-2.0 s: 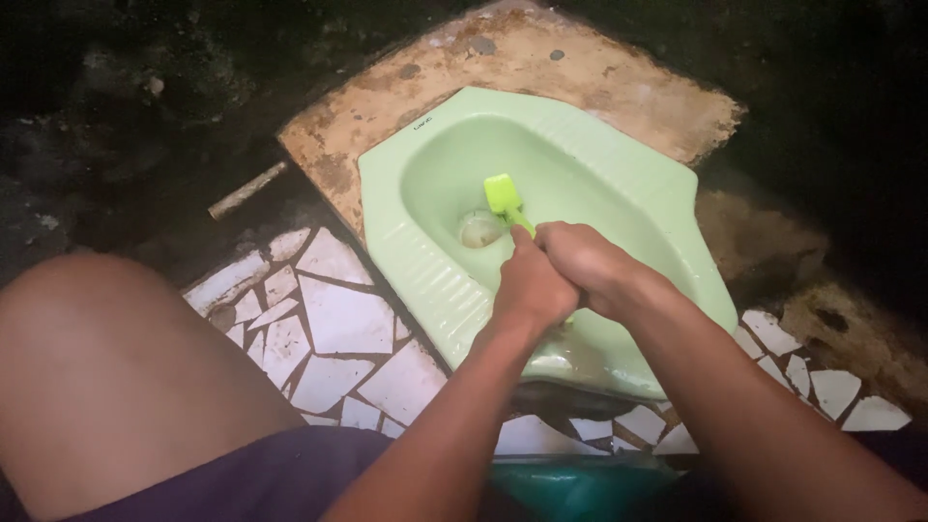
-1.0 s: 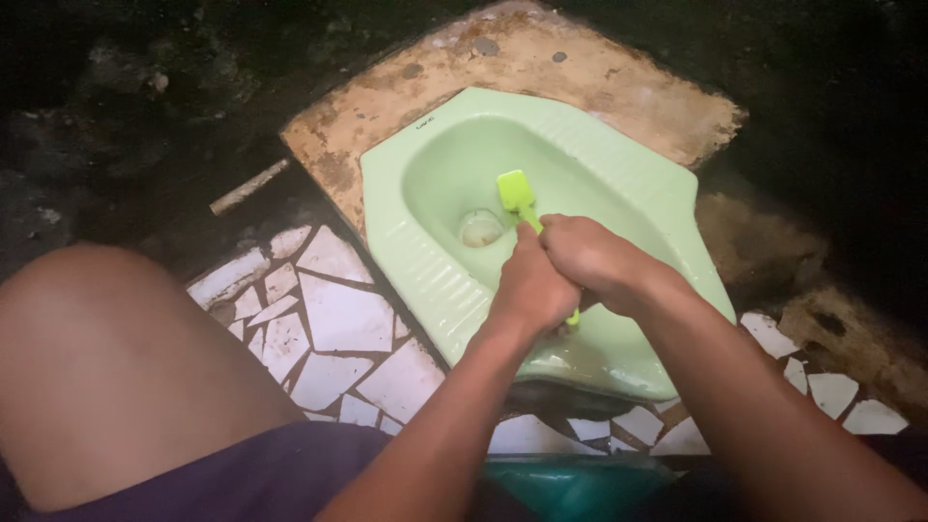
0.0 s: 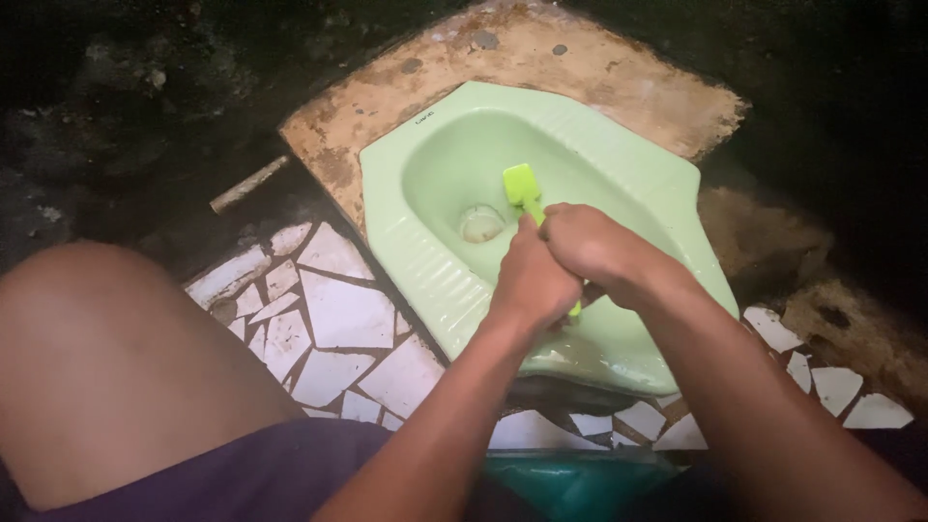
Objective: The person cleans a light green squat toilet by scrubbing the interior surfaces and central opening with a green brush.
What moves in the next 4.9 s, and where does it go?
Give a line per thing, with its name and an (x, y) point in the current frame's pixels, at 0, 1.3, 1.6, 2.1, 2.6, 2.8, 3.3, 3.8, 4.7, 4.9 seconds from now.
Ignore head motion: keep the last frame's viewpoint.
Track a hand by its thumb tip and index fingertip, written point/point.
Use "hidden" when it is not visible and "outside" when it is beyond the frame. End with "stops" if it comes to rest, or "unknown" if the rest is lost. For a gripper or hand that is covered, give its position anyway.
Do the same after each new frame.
lime green scrub brush: (547, 236) (579, 242) (540, 235) (575, 240) (537, 230) (547, 228) (568, 247) (503, 256) (520, 260) (540, 267)
left hand: (576, 271)/(529, 223) (609, 269)/(552, 214) (569, 254)/(535, 218) (610, 267)/(561, 223) (568, 252)/(517, 211) (578, 249)/(521, 207) (602, 255)/(553, 206) (537, 275)/(532, 241) (560, 282)/(549, 266) (547, 281)/(559, 269)
right hand: (546, 223)/(534, 242) (575, 226)/(567, 243) (535, 220)/(523, 236) (573, 224)/(557, 241) (537, 226)/(522, 240) (544, 212)/(534, 238) (573, 216)/(549, 247) (524, 238)/(498, 248) (516, 243)/(499, 262) (541, 248)/(526, 271)

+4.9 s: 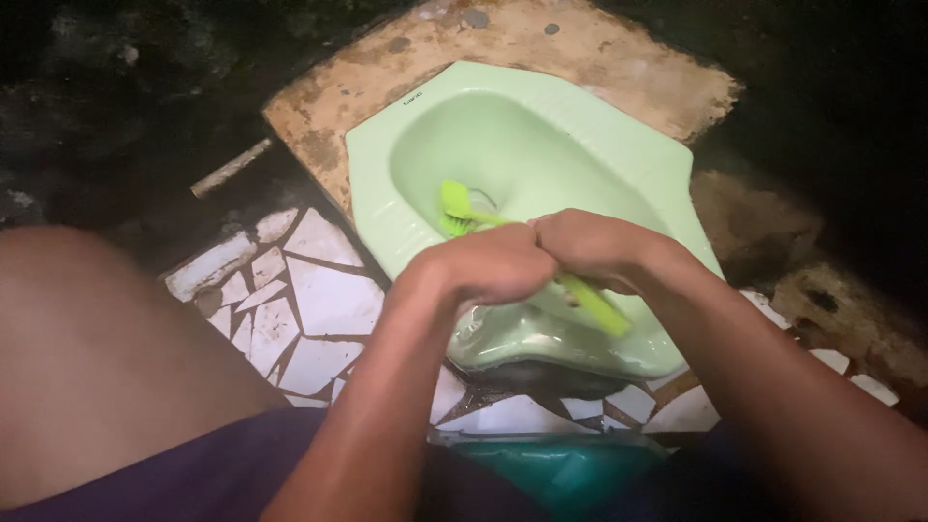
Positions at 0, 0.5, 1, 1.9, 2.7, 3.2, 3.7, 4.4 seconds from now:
lime green scrub brush: (532, 255) (508, 250) (523, 272) (542, 265) (518, 259) (500, 242) (520, 267) (504, 245)
left hand: (539, 269)/(551, 257) (550, 210)/(539, 225) (569, 231)/(548, 248) (586, 213)/(579, 243) (571, 213)/(557, 246) (545, 202)/(539, 235) (557, 209)/(547, 235) (529, 198)/(509, 217)
right hand: (533, 236)/(518, 259) (519, 261)/(494, 244) (518, 269)/(495, 256) (553, 276)/(540, 273) (529, 285)/(511, 273) (499, 261)/(481, 253) (529, 266)/(511, 272) (512, 261)/(503, 259)

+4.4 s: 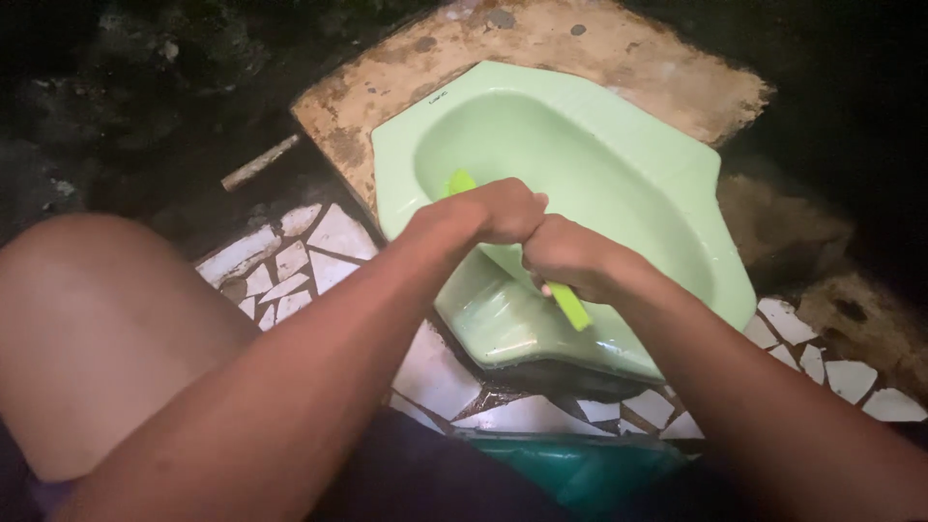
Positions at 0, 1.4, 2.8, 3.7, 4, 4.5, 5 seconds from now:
lime green scrub brush: (519, 248) (533, 261) (515, 242) (509, 239) (521, 245) (528, 245) (520, 250)
left hand: (546, 201)/(525, 220) (551, 297)/(553, 232) (528, 276)/(527, 224) (517, 274)/(520, 223) (528, 271)/(525, 224) (534, 272)/(532, 229) (528, 282)/(531, 235)
right hand: (527, 264)/(518, 261) (524, 263)/(510, 271) (521, 253)/(507, 252) (510, 249)/(498, 249) (518, 252)/(509, 255) (524, 250)/(516, 255) (517, 252)/(505, 257)

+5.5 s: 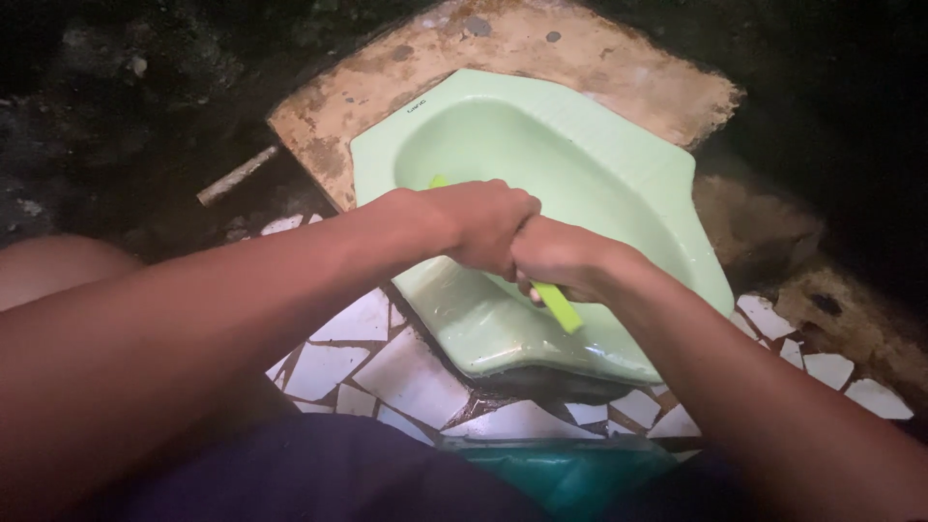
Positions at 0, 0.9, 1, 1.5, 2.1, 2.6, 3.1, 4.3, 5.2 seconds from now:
lime green scrub brush: (505, 251) (520, 256) (512, 252) (508, 248) (502, 247) (505, 251) (491, 243) stops
left hand: (514, 280)/(517, 237) (526, 287)/(525, 236) (518, 278)/(520, 234) (516, 276)/(518, 229) (515, 278)/(515, 232) (515, 286)/(509, 233) (502, 277)/(504, 229) (493, 275)/(499, 227) (492, 267)/(499, 227)
right hand: (508, 252)/(496, 260) (522, 263)/(511, 269) (514, 255)/(498, 264) (508, 256)/(500, 262) (508, 253)/(493, 259) (501, 261)/(488, 266) (497, 253)/(485, 255) (490, 250)/(478, 255) (488, 238)/(474, 244)

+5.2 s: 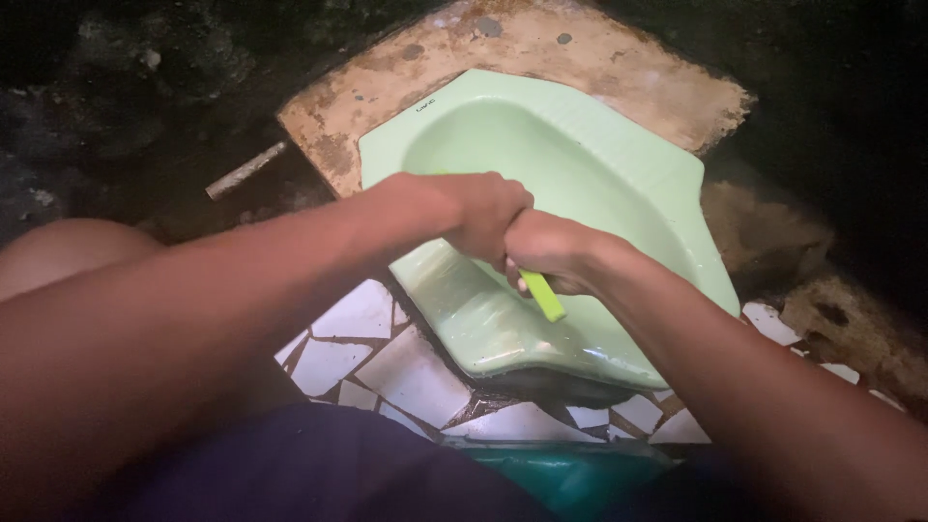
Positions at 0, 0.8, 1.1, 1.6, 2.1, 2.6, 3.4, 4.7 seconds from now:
lime green scrub brush: (500, 245) (502, 247) (522, 263) (501, 236) (524, 267) (501, 242) (517, 247) (506, 245)
left hand: (502, 272)/(510, 233) (514, 280)/(517, 231) (529, 291)/(532, 245) (507, 264)/(511, 228) (531, 301)/(529, 254) (500, 272)/(504, 249) (503, 268)/(506, 250) (505, 269)/(519, 232)
right hand: (499, 244)/(484, 249) (496, 250)/(487, 254) (518, 265)/(511, 277) (489, 239)/(484, 246) (520, 278)/(517, 289) (494, 255)/(490, 257) (493, 236)/(493, 250) (499, 242)/(487, 242)

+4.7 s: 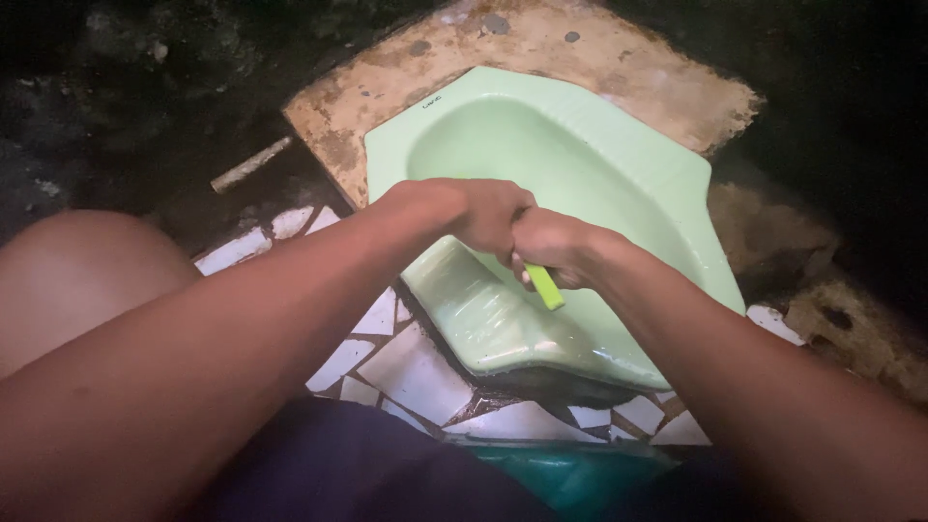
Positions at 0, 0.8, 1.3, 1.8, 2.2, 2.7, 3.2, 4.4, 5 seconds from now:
lime green scrub brush: (509, 242) (510, 237) (544, 260) (565, 245) (565, 259) (578, 258) (571, 261) (602, 284) (557, 252)
left hand: (508, 267)/(522, 229) (515, 264)/(523, 223) (554, 280)/(551, 226) (573, 266)/(567, 214) (571, 297)/(558, 238) (585, 296)/(565, 238) (579, 303)/(556, 235) (577, 305)/(568, 256) (560, 284)/(550, 232)
right hand: (502, 240)/(490, 239) (505, 238)/(494, 248) (541, 264)/(529, 271) (565, 259)/(569, 266) (575, 283)/(589, 288) (576, 282)/(594, 283) (573, 281)/(585, 287) (586, 299)/(591, 304) (553, 277)/(569, 280)

